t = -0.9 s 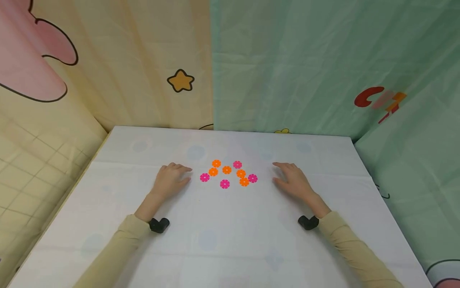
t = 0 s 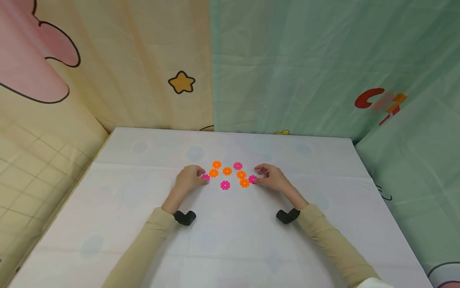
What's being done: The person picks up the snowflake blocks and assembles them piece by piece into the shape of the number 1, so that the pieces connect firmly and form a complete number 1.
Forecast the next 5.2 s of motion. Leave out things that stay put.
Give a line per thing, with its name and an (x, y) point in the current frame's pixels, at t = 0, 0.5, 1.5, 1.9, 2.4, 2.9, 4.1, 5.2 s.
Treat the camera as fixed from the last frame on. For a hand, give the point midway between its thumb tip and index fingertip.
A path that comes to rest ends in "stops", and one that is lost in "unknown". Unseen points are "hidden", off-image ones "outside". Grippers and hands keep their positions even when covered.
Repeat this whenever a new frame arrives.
pink snowflake block: (206, 178) (205, 178) (204, 177) (205, 176) (220, 174) (227, 171) (230, 170) (232, 170)
pink snowflake block: (253, 179) (253, 179) (253, 178) (254, 179) (249, 168) (242, 166) (236, 167) (237, 167)
left hand: (204, 178) (203, 179) (203, 178) (204, 175) (216, 174) (224, 169) (229, 168) (231, 168)
right hand: (253, 176) (253, 180) (252, 179) (252, 178) (249, 167) (241, 165) stops

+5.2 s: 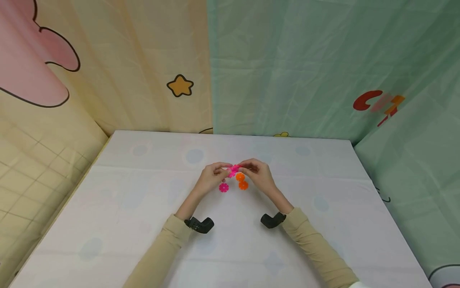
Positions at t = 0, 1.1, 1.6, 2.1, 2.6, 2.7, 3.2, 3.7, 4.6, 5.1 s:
pink snowflake block: (231, 172) (207, 170) (207, 172) (207, 173) (210, 175) (212, 175) (216, 177) (218, 174) stops
pink snowflake block: (235, 169) (212, 166) (209, 168) (210, 168) (212, 169) (214, 170) (220, 170) (225, 170) stops
pink snowflake block: (224, 187) (224, 187) (224, 187) (224, 187) (228, 188) (229, 186) (235, 170) stops
left hand: (230, 170) (209, 169) (209, 170) (209, 170) (212, 171) (213, 172) (219, 172) (224, 174) stops
right hand: (238, 168) (225, 178) (220, 186) (220, 188) (227, 188) (228, 187) (235, 171) (235, 163) stops

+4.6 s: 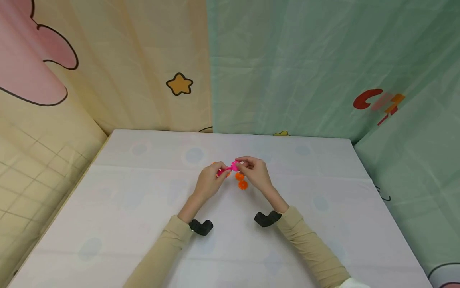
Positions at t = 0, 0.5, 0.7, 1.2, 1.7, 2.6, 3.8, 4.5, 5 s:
pink snowflake block: (226, 169) (226, 169) (226, 169) (225, 169) (226, 170) (218, 170) stops
pink snowflake block: (234, 166) (233, 167) (233, 166) (233, 168) (232, 169) (224, 167) stops

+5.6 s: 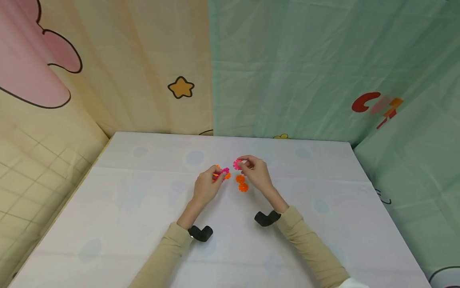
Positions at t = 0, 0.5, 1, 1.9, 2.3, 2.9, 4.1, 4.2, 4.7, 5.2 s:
pink snowflake block: (237, 164) (234, 166) (233, 167) (232, 168) (232, 169) (230, 173) (224, 171) stops
right hand: (236, 162) (233, 164) (231, 165) (232, 167) (232, 168) (230, 169) (236, 179) stops

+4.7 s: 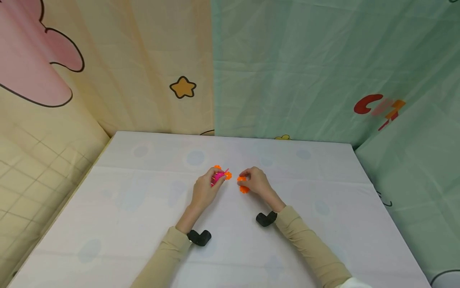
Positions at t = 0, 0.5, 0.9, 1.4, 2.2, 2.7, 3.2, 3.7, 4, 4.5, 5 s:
orange snowflake block: (242, 179) (242, 180) (241, 178) (241, 170) (236, 167) (235, 169) (235, 169) (234, 170) (234, 170) (231, 170) (227, 168)
right hand: (238, 181) (238, 181) (238, 178) (239, 168) (235, 163) (233, 166) (232, 165) (232, 166) (233, 166) (232, 167) (239, 171)

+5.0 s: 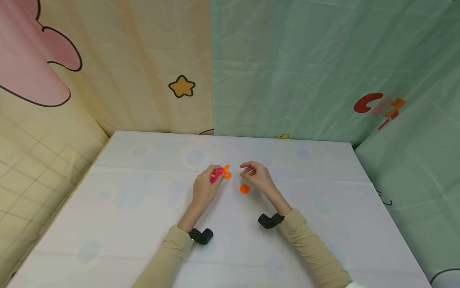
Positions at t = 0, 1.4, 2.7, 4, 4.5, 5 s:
pink snowflake block: (221, 171) (217, 171) (221, 174) hidden (220, 179) (220, 181)
orange snowflake block: (244, 189) (244, 188) (243, 173) (236, 170) (234, 171) (234, 173)
left hand: (222, 172) (220, 171) (226, 173) (230, 178) stops
right hand: (239, 171) (239, 191) (240, 172) (235, 168) stops

